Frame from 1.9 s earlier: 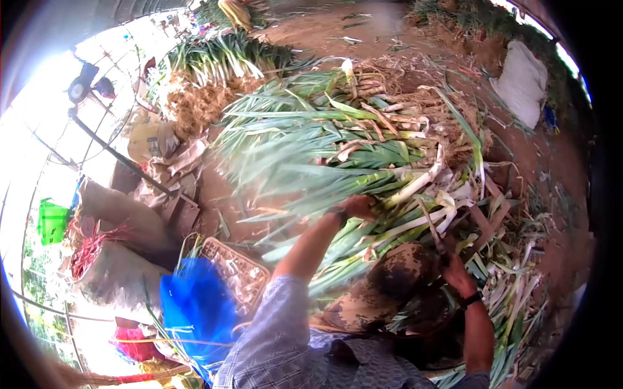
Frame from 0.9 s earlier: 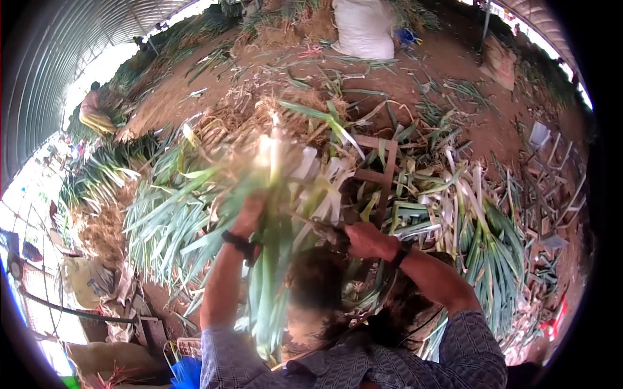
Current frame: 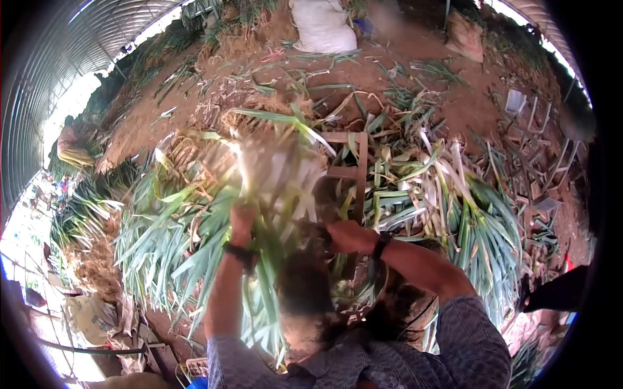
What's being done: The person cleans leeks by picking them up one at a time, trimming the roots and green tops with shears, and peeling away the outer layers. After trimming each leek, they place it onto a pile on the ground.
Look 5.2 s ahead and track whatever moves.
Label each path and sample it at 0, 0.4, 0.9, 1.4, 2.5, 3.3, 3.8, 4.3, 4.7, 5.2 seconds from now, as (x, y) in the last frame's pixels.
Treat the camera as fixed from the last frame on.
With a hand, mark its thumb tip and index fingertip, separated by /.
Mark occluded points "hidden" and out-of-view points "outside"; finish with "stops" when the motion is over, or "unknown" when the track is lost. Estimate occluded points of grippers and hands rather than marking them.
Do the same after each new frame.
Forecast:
long leek with white stalk: (249, 199) (253, 206) (257, 206) (255, 211) (293, 227) (273, 232) (269, 238) (264, 236) (229, 222) (255, 208)
metal air gun with long nozzle: (316, 233) (312, 232) (312, 233) (315, 224) (331, 202) (323, 219) (308, 204) (307, 204) (303, 236) (321, 221)
left hand: (253, 203)/(252, 201) (254, 207)/(261, 205) (265, 210)/(267, 208) (262, 215)/(263, 208) (291, 227)/(292, 225) (273, 233)/(284, 242) (270, 242)/(274, 241) (262, 244)/(268, 236) (229, 221)/(228, 212) (254, 215)/(257, 210)
right hand: (331, 247)/(335, 239) (322, 237)/(326, 227) (329, 239)/(330, 236) (328, 239)/(332, 238) (331, 215)/(342, 213) (333, 233)/(345, 227) (320, 219)/(328, 217) (321, 223)/(324, 222) (324, 248)/(330, 245) (328, 231)/(337, 231)

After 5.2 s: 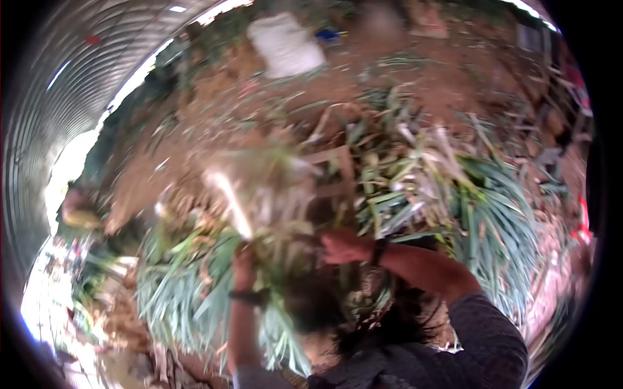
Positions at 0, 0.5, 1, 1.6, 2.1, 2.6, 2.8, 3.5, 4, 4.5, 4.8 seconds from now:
long leek with white stalk: (251, 243) (242, 244) (244, 242) (254, 251) (253, 259) (247, 246) (237, 226) (254, 258) stops
metal air gun with long nozzle: (311, 243) (311, 259) (306, 252) (302, 221) (306, 224) (309, 224) (317, 211) (293, 234) (297, 259) (312, 196) (326, 167)
yellow air hose: hidden hidden hidden hidden hidden hidden hidden (203, 352) (256, 354) (323, 354) (297, 340)
left hand: (250, 250)/(253, 245) (237, 243)/(237, 238) (242, 240)/(238, 237) (250, 248)/(263, 253) (234, 254)/(264, 262) (235, 249)/(250, 253) (232, 230)/(229, 220) (185, 376)/(183, 374) (226, 374)/(226, 374) outside outside
right hand: (320, 251)/(329, 249) (331, 262)/(332, 258) (318, 258)/(324, 251) (308, 232)/(319, 228) (308, 235)/(316, 229) (307, 238)/(313, 232) (308, 225)/(312, 231) (289, 203)/(280, 216) (286, 241)/(279, 249) (305, 173)/(296, 184) (319, 150)/(312, 159)

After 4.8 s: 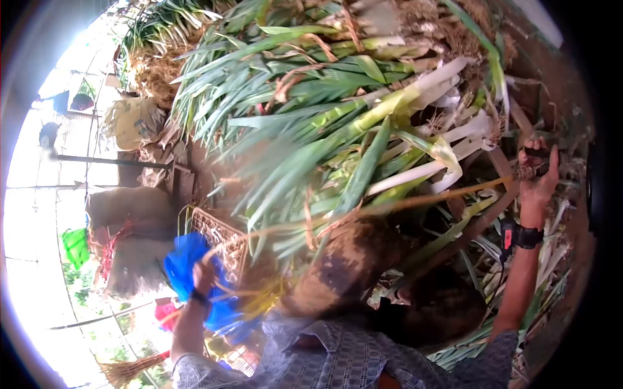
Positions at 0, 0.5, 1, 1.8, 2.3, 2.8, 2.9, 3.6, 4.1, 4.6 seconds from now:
metal air gun with long nozzle: (537, 165) (532, 166) hidden (455, 212) (440, 207) hidden hidden hidden hidden hidden
yellow air hose: (307, 224) (303, 279) (273, 350) (268, 294) (268, 288) hidden hidden hidden hidden hidden
folding stool with red straps: hidden (307, 312) (307, 312) (304, 312) (302, 338) outside outside outside outside hidden
left hand: (211, 262)/(212, 266) (217, 275)/(218, 278) (192, 298)/(175, 288) (343, 268)/(331, 253) (344, 295)/(335, 284) outside outside outside outside (129, 278)/(139, 281)
right hand: (552, 146)/(539, 139) (525, 144)/(512, 150) (553, 258)/(526, 251) (441, 197)/(412, 196) (397, 219)/(385, 198) unknown

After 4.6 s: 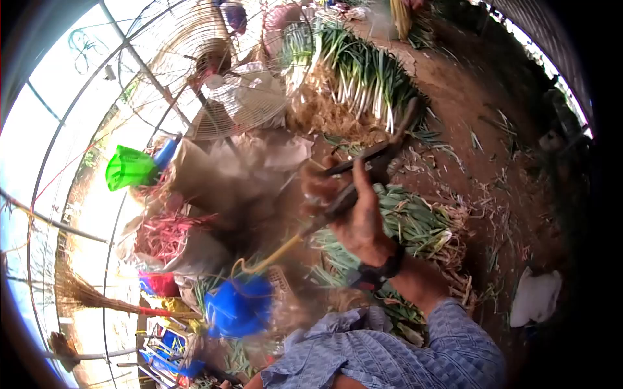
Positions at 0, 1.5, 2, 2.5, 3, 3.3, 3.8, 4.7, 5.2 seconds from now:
metal air gun with long nozzle: (368, 173) (288, 133) (317, 118) (309, 97) (306, 103) (305, 107) (325, 144) (318, 170) (323, 183)
yellow air hose: (263, 265) (242, 185) (265, 193) (272, 186) (264, 208) (277, 203) (295, 209) (300, 218) (303, 226)
folding stool with red straps: hidden hidden (304, 209) (321, 200) (322, 127) (342, 111) (368, 126) (358, 146) (352, 160)
left hand: (275, 334)/(273, 334) (264, 243)/(263, 244) (313, 202)/(309, 206) (320, 188)/(315, 195) (331, 125)/(325, 136) (352, 118)/(347, 130) (376, 121)/(376, 134) (361, 139)/(360, 146) (362, 153)/(358, 155)
right hand: (364, 159)/(324, 162) (283, 126)/(277, 136) (312, 107)/(309, 115) (303, 95)/(303, 104) (294, 97)/(298, 108) (294, 105)/(298, 111) (325, 143)/(327, 145) (311, 176)/(311, 177) (323, 189)/(323, 190)

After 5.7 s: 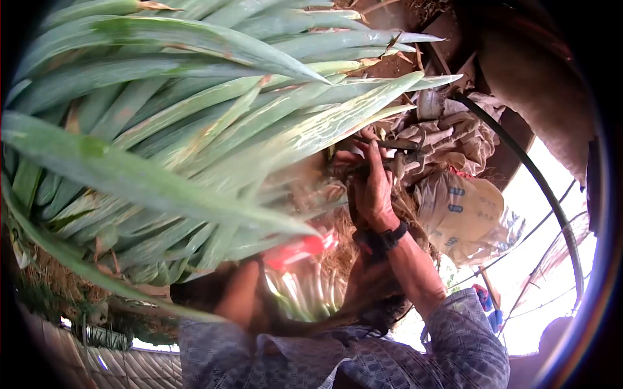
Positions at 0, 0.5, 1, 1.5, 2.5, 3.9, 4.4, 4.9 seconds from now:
metal air gun with long nozzle: (385, 156) (439, 116) (435, 133) (404, 265) (368, 266) (386, 232) (376, 219) (374, 233)
yellow air hose: outside outside hidden (528, 243) (560, 196) (537, 143) (542, 129) (546, 149)
folding stool with red straps: (297, 250) (305, 232) hidden hidden hidden hidden hidden hidden
left hand: (294, 239)/(296, 223) (294, 213)/(297, 203) (337, 216)/(340, 205) (407, 252)/(410, 239) (409, 257)/(414, 245) (407, 224)/(411, 215) (397, 215)/(404, 206) (403, 223)/(410, 212)
right hand: (375, 145)/(360, 135) (406, 89)/(365, 80) (400, 160)/(395, 132) (383, 289)/(398, 266) (546, 158)/(542, 165) (548, 187)/(545, 188) (546, 189)/(545, 192) (545, 176)/(544, 175)

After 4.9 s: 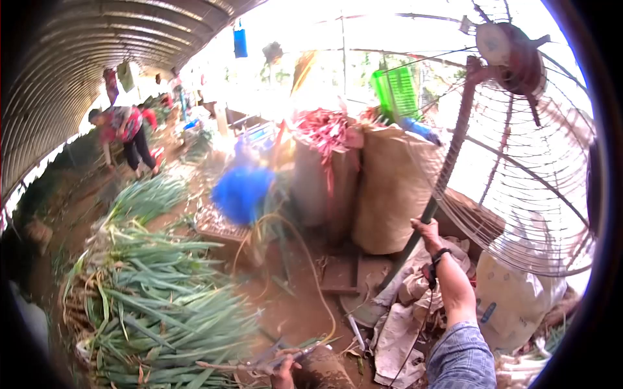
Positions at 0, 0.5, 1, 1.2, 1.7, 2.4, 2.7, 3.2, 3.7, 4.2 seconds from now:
metal air gun with long nozzle: (268, 367) (279, 380) (203, 388) outside outside outside (173, 345) outside outside (163, 365)
yellow air hose: (309, 258) (307, 268) (256, 350) (220, 375) (180, 385) (189, 344) (180, 326) hidden hidden hidden
left hand: (286, 358)/(296, 355) (295, 368)/(302, 363) outside/(224, 380) outside outside (137, 385)/outside (126, 359)/(137, 370) outside outside unknown
right hand: (412, 220)/(416, 220) (365, 291)/(367, 279) outside/(206, 385) outside outside outside/(183, 384) (185, 356)/(172, 346) outside outside/(156, 385) (173, 371)/(162, 364)

